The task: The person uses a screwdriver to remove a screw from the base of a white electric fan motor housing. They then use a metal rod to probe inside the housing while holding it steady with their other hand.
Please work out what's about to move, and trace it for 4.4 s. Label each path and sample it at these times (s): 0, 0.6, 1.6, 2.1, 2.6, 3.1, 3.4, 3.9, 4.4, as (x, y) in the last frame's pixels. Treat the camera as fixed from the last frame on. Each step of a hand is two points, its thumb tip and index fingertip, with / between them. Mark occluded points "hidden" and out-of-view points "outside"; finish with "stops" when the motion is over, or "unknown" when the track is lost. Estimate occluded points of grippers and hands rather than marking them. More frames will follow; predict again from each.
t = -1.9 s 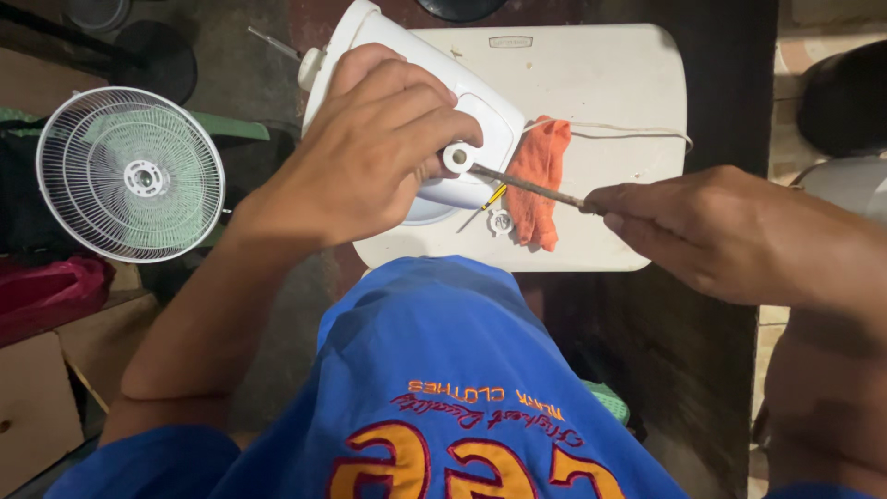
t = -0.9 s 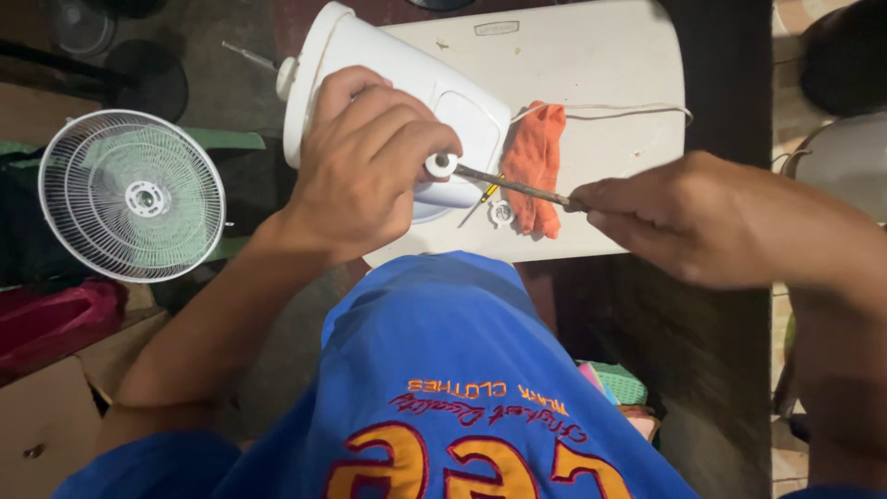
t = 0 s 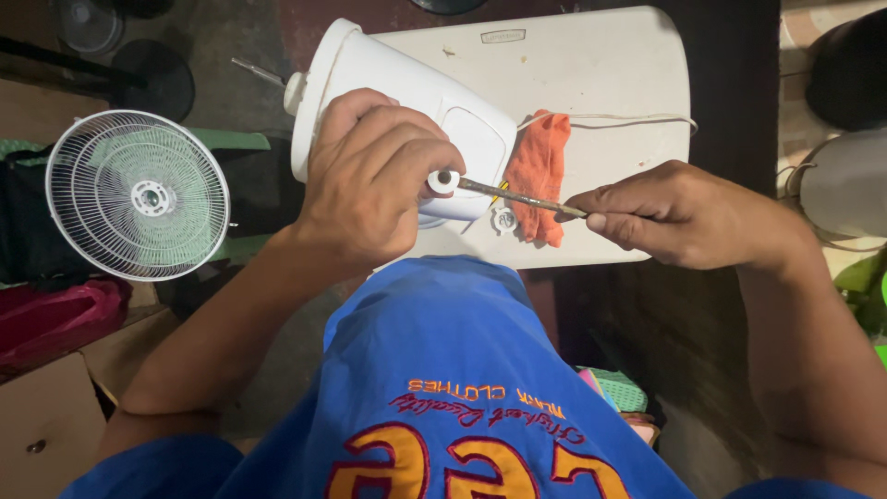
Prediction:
rusty metal rod: (529, 200) (525, 207) (529, 204) (535, 208) (524, 204) (524, 210) (521, 209) (515, 216) (508, 217)
left hand: (426, 172)/(447, 165) (424, 173)/(443, 167) (426, 174)/(447, 164) (416, 179)/(459, 173) (406, 180)/(458, 176) (434, 198)/(453, 177) (416, 189)/(455, 175) stops
right hand: (601, 229)/(581, 222) (597, 238)/(572, 226) (613, 240)/(579, 213) (616, 253)/(602, 232) (612, 241)/(617, 237) (612, 251)/(600, 241) (618, 254)/(614, 248) (595, 270)/(569, 236) (586, 260)/(561, 236)

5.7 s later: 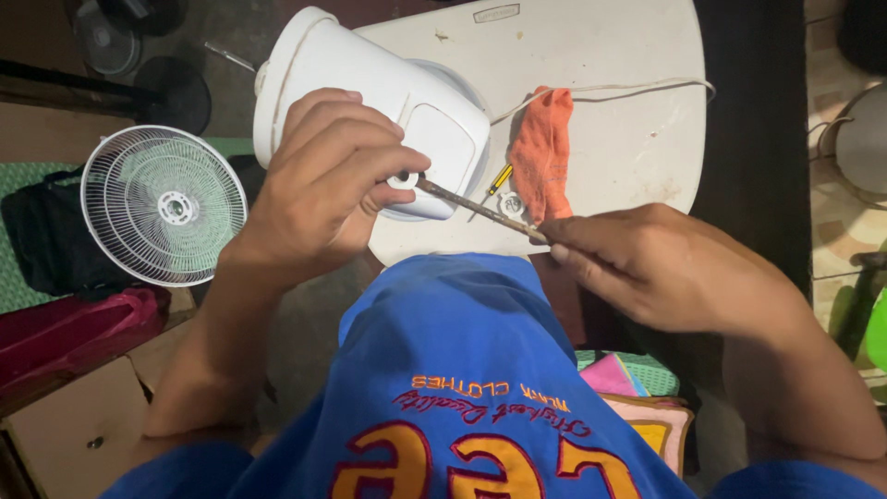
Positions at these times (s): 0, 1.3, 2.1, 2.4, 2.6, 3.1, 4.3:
white fan motor housing: (371, 114) (358, 131) (361, 123) (360, 119) (361, 118) (361, 119) (353, 127)
rusty metal rod: (488, 213) (502, 215) (494, 218) (510, 213) (494, 211) (479, 211) (501, 226)
left hand: (409, 191)/(414, 165) (423, 207)/(409, 174) (372, 182)/(405, 164) (371, 172)/(403, 160) (369, 173)/(401, 159) (380, 171)/(398, 160) (400, 203)/(393, 177)
right hand: (560, 263)/(554, 253) (574, 257)/(558, 231) (573, 276)/(560, 250) (597, 271)/(576, 239) (580, 267)/(562, 236) (562, 270)/(556, 258) (581, 261)/(560, 244)

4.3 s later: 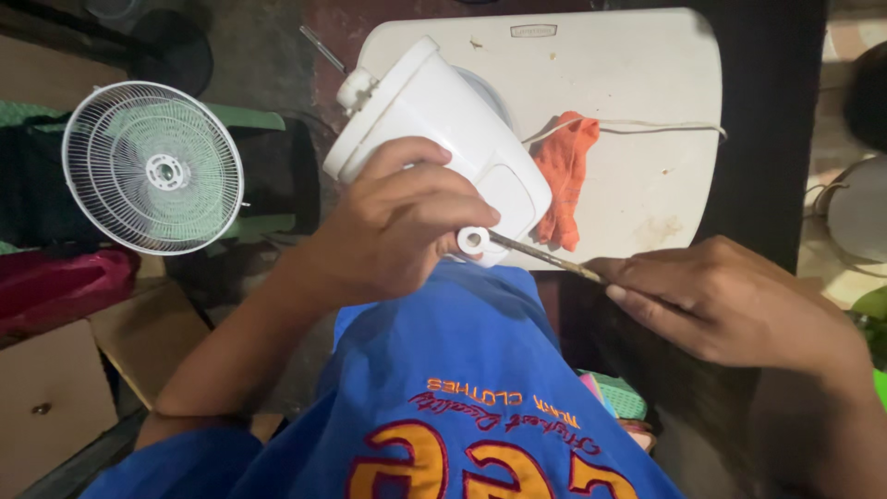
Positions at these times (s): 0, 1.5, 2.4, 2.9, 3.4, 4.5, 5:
white fan motor housing: (441, 152) (436, 165) (469, 166) (468, 176) (474, 173) (478, 192) (478, 192)
rusty metal rod: (550, 258) (548, 272) (584, 275) (549, 280) (542, 271) (559, 236) (510, 240)
left hand: (469, 231)/(482, 212) (457, 242)/(484, 230) (455, 222)/(501, 205) (460, 230)/(501, 205) (478, 212)/(488, 191) (510, 241)/(520, 225) (506, 245)/(502, 230)
right hand: (629, 306)/(607, 284) (619, 329)/(600, 293) (636, 342)/(624, 302) (598, 329)/(579, 309) (589, 320)/(565, 300) (565, 271)/(550, 267) (525, 202)/(523, 202)

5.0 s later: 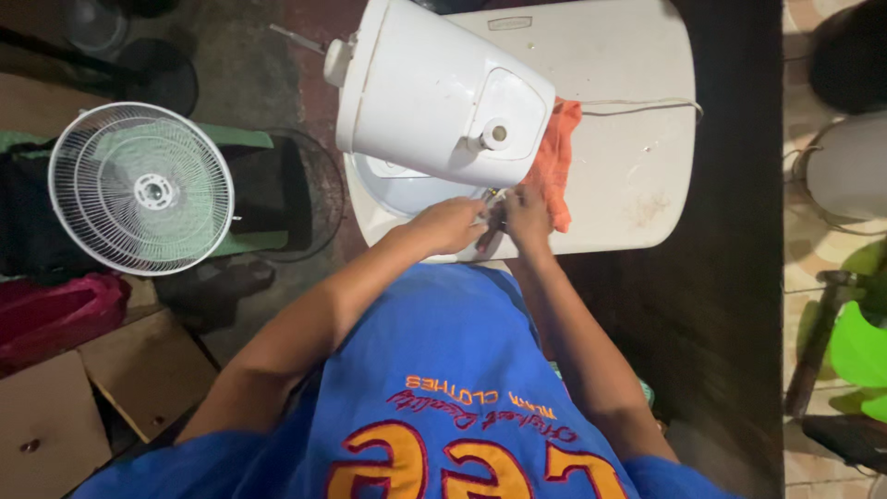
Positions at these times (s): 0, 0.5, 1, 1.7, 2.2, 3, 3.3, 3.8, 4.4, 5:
white fan motor housing: (438, 97) (438, 97) (438, 97) (445, 108) (446, 105) (447, 106) (453, 98) (460, 95) (462, 100) (435, 97)
rusty metal rod: (492, 225) (470, 217) (462, 217) (435, 220) (435, 220) (435, 220) (435, 220) (435, 220) (435, 220) hidden
left hand: (488, 228)/(483, 215) (462, 240)/(460, 228) (500, 248)/(490, 193) (527, 173)/(558, 78) (530, 150)/(561, 88) (443, 174)/(433, 12) (436, 172)/(421, 20) (426, 131)/(407, 25) (421, 133)/(406, 34) (509, 194)/(520, 77)
right hand: (505, 188)/(503, 190) (489, 186)/(489, 175) (622, 167)/(611, 169) (519, 166)/(549, 158) (521, 175)/(558, 171) (543, 176)/(558, 150) (545, 165)/(567, 139) (515, 137)/(551, 84) (533, 150)/(555, 91) (546, 168)/(552, 131)

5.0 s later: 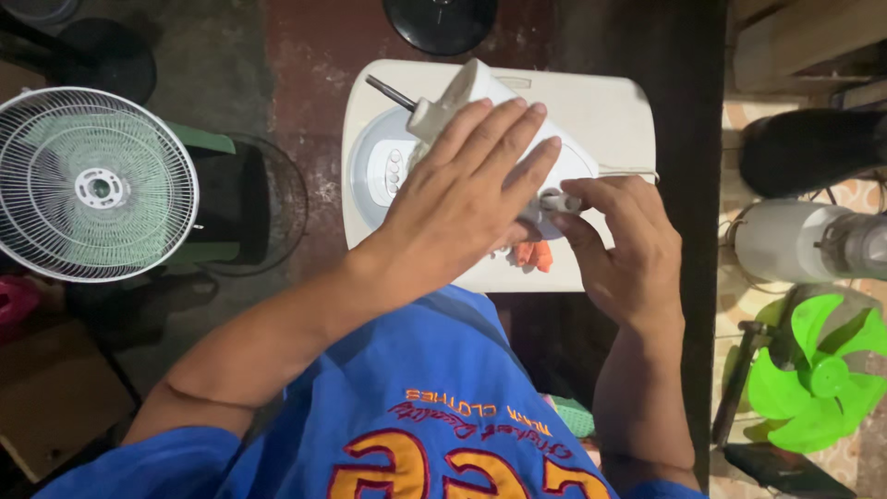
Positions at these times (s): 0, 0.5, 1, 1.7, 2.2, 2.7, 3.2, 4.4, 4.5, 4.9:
white fan motor housing: (499, 152) (502, 151) (502, 147) (510, 149) (491, 139) (482, 144) (481, 147) (472, 166) stops
left hand: (524, 235)/(553, 137) (517, 239)/(556, 142) (524, 236)/(562, 129) (544, 238)/(565, 151) (537, 219)/(552, 164) (531, 212)/(542, 169) (528, 211)/(542, 173) (521, 293)/(522, 284) (518, 292)/(519, 283) (513, 298)/(511, 291)
right hand: (557, 215)/(571, 186) (544, 218)/(568, 195) (535, 222)/(550, 195) (610, 224)/(617, 214) (578, 240)/(588, 225) (568, 239)/(575, 225) (566, 238)/(573, 223) (485, 206)/(499, 185) (489, 205)/(505, 184) (493, 200)/(508, 180)

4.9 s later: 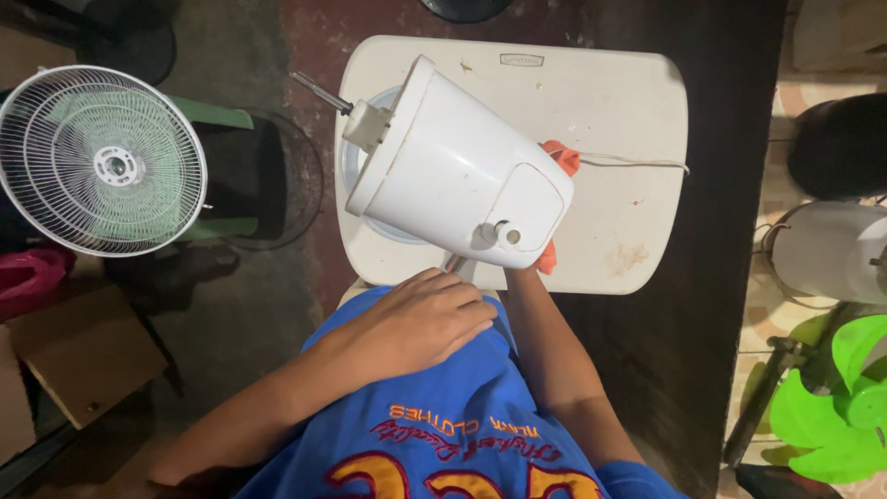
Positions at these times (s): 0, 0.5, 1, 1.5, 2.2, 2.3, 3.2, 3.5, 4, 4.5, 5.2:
white fan motor housing: (455, 169) (455, 169) (446, 177) stops
yellow and black screwdriver: hidden (612, 225) (588, 292) (534, 282) (547, 274) (550, 274) (553, 277) (553, 278) (549, 277) (524, 283) (608, 301)
left hand: (484, 330)/(482, 321) (464, 320)/(463, 300) (481, 269)/(469, 215) stops
right hand: (492, 195)/(509, 174) (602, 239)/(631, 225) (598, 323)/(649, 277) (561, 292)/(577, 269) (564, 283)/(626, 249) (574, 279)/(624, 251) (587, 298)/(615, 262) (585, 295)/(615, 259) (587, 287)/(613, 260) (550, 302)/(563, 292) (632, 295)/(710, 293)

